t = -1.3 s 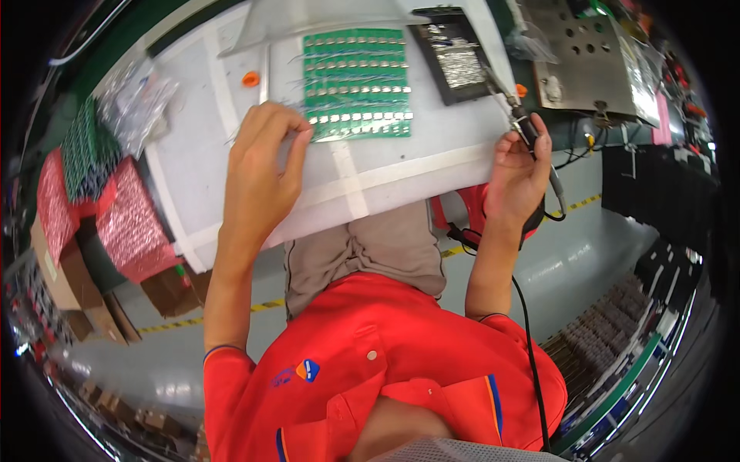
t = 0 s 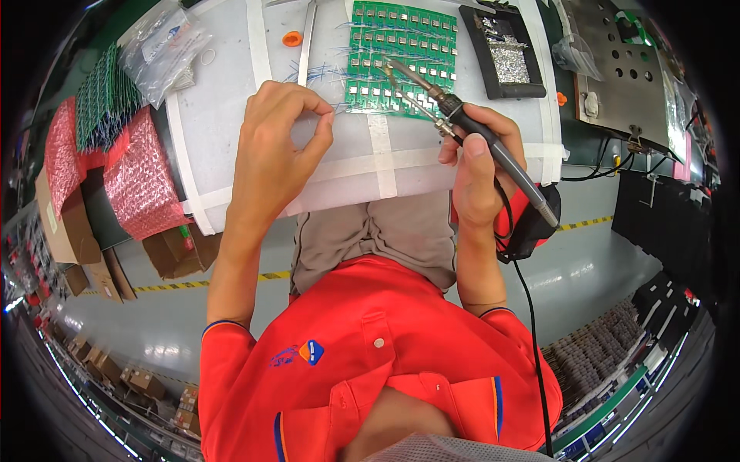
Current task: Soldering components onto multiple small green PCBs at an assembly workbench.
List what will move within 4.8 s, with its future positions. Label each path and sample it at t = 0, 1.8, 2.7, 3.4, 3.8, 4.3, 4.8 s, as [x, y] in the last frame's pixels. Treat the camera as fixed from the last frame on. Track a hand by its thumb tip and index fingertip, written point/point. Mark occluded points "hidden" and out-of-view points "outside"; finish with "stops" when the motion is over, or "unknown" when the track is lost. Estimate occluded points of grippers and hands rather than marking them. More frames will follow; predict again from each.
soldering iron with solder feed tube: [468, 122] [430, 146] [427, 145] [424, 143] [426, 143] [444, 149] [425, 148]
green PCB panel: [401, 60] [400, 62] [398, 63] [394, 62] [390, 62] [383, 60] [386, 57]
thin blue wire: [339, 110] [326, 105] [326, 110] [322, 109] [319, 110] [342, 77] [343, 76]
left hand: [326, 118]/[321, 115] [314, 109]/[310, 108] [317, 116]/[312, 116] [314, 113]/[309, 113] [308, 110]/[304, 111] [329, 66]/[322, 64] [339, 60]/[330, 61]
right hand: [472, 136]/[469, 105] [414, 149]/[428, 134] [420, 142]/[427, 130] [417, 138]/[423, 127] [416, 140]/[422, 127] [435, 149]/[452, 140] [407, 145]/[425, 134]

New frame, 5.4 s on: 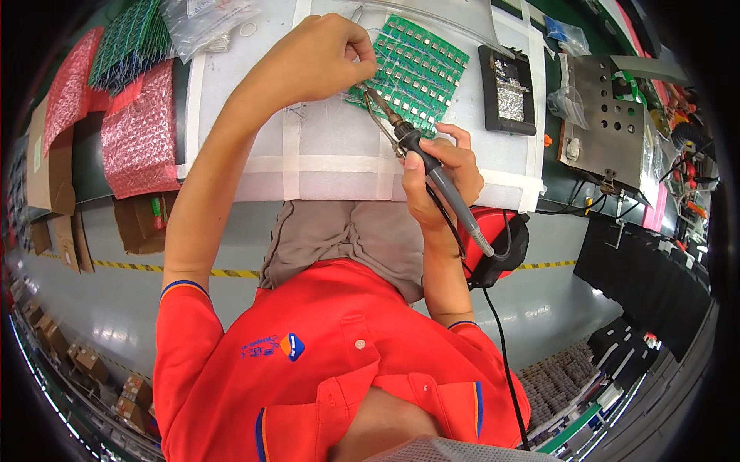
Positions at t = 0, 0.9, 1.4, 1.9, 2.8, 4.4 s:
soldering iron with solder feed tube: [423, 157] [449, 152] [436, 155] [442, 159] [459, 157] [450, 160]
thin blue wire: [369, 80] [357, 108] [362, 106] [363, 105] [360, 106] [372, 109]
left hand: [374, 63]/[362, 62] [340, 113]/[338, 110] [349, 108]/[348, 105] [349, 108]/[348, 106] [345, 103]/[340, 93] [356, 108]/[355, 103]
right hand: [407, 154]/[425, 146] [451, 154]/[461, 146] [430, 153]/[441, 153] [437, 156]/[449, 153] [463, 156]/[472, 149] [452, 158]/[458, 153]

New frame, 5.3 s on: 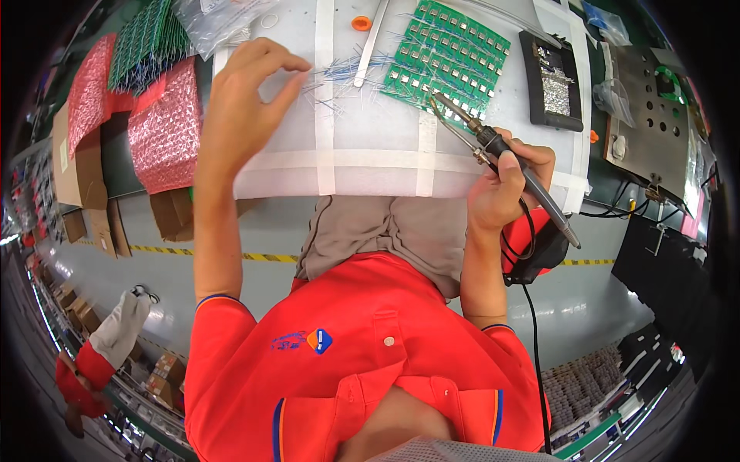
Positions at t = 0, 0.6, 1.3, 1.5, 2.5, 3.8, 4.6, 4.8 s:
soldering iron with solder feed tube: [503, 154] [504, 155] [485, 125] [487, 126] [507, 140] [518, 163] [577, 158] [585, 170]
thin blue wire: hidden [300, 87] [412, 139] [436, 143] [416, 109] [418, 105] [419, 119] [407, 108]
left hand: [300, 78]/[296, 70] [286, 89]/[280, 82] [391, 140]/[390, 130] [417, 151]/[415, 142] [400, 108]/[400, 103] [400, 103]/[398, 101] [400, 118]/[402, 113] [390, 110]/[389, 105]
right hand: [507, 156]/[514, 147] [509, 158]/[516, 145] [453, 145]/[488, 111] [446, 146]/[488, 109] [486, 141]/[508, 124] [515, 161]/[523, 155] [595, 180]/[584, 147] [602, 195]/[597, 156]

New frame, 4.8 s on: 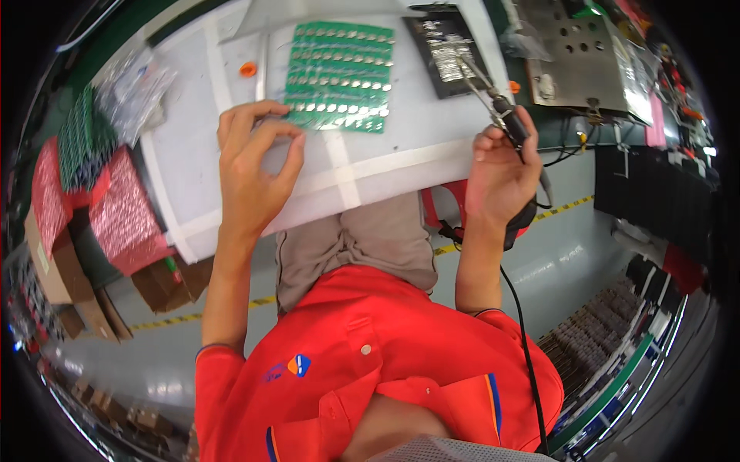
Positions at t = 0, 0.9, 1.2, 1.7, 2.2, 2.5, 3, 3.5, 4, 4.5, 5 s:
soldering iron with solder feed tube: [510, 124] [444, 108] [444, 109] [393, 109] [381, 123] [378, 124] [419, 132] [415, 132] [414, 134] [429, 136] [532, 155]
thin blue wire: [311, 133] [312, 124] [313, 126] [339, 143] [337, 152] [336, 159] [320, 126] stops
left hand: [296, 141]/[293, 137] [295, 127]/[291, 126] [294, 128]/[290, 126] [318, 154]/[313, 149] [334, 172]/[328, 159] [324, 167]/[326, 158] [304, 127]/[302, 121] [301, 125]/[299, 121] [301, 124]/[298, 121] [301, 124]/[298, 119] [300, 131]/[298, 124]
right hand: [536, 142]/[519, 105] [445, 116]/[448, 92] [445, 115]/[447, 94] [358, 145]/[383, 90] [344, 162]/[367, 105] [342, 166]/[367, 105] [408, 126]/[421, 120] [396, 127]/[409, 123] [397, 129]/[410, 125] [419, 132]/[430, 125] [542, 160]/[535, 144]

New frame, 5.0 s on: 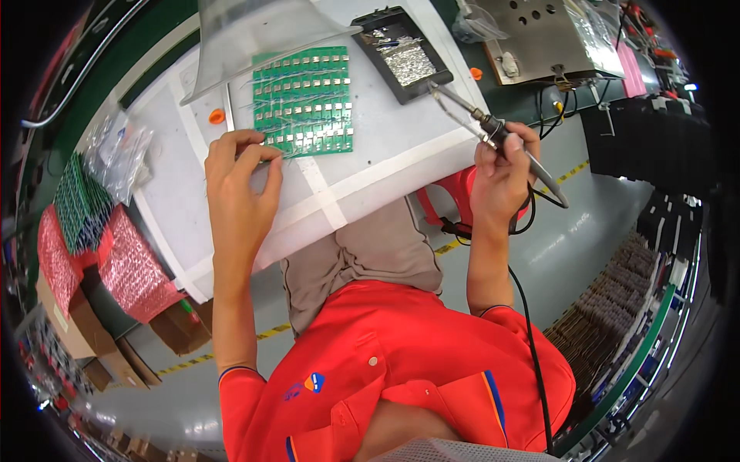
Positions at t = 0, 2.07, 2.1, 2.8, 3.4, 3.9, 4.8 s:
soldering iron with solder feed tube: [505, 137] [400, 117] [401, 117] [406, 117] [383, 124] [394, 131] [415, 154]
thin blue wire: [289, 156] [300, 162] [299, 162] [318, 161] [335, 161] [352, 169] [322, 154]
left hand: [276, 163]/[272, 157] [285, 166]/[279, 162] [286, 165]/[279, 163] [323, 191]/[317, 189] [319, 178]/[315, 174] [343, 180]/[334, 176] [307, 159]/[304, 156]
right hand: [516, 140]/[506, 126] [397, 116]/[403, 103] [397, 115]/[404, 103] [405, 113]/[409, 102] [361, 150]/[377, 109] [361, 167]/[390, 114] [407, 151]/[420, 147]

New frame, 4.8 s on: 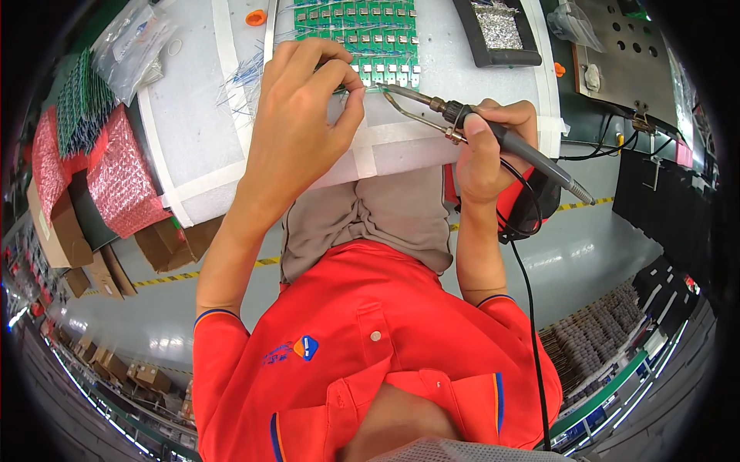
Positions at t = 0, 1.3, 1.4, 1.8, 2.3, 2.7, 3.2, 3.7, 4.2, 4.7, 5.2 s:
soldering iron with solder feed tube: [480, 125] [499, 114] [499, 113] [501, 110] [498, 111] [499, 114] [501, 113] [503, 112] [516, 109] [515, 97] [511, 95]
green PCB panel: [357, 40] [353, 32] [353, 32] [353, 32] [353, 32] [353, 32] [353, 32] [355, 30] [371, 25] stops
metal tweezers: [271, 30] [271, 30] [271, 30] [271, 30] [271, 30] [269, 31] [271, 24] [271, 24] [298, 23] [306, 23] [306, 23]
left hand: [351, 90]/[349, 85] [289, 85]/[280, 77] [232, 79]/[225, 74] [241, 61]/[240, 48] [252, 51]/[249, 44] [263, 54]/[253, 44] [248, 54]/[236, 47] [288, 72]/[272, 56] [312, 57]/[294, 54] [292, 55]/[289, 46] [236, 68]/[234, 65]
right hand: [472, 118]/[488, 119] [503, 112]/[512, 107] [504, 109]/[512, 104] [505, 105]/[512, 102] [502, 104]/[510, 100] [502, 108]/[512, 104] [503, 107]/[512, 103] [506, 106]/[512, 100] [518, 102]/[527, 103] [517, 88]/[525, 92] [514, 91]/[521, 91]

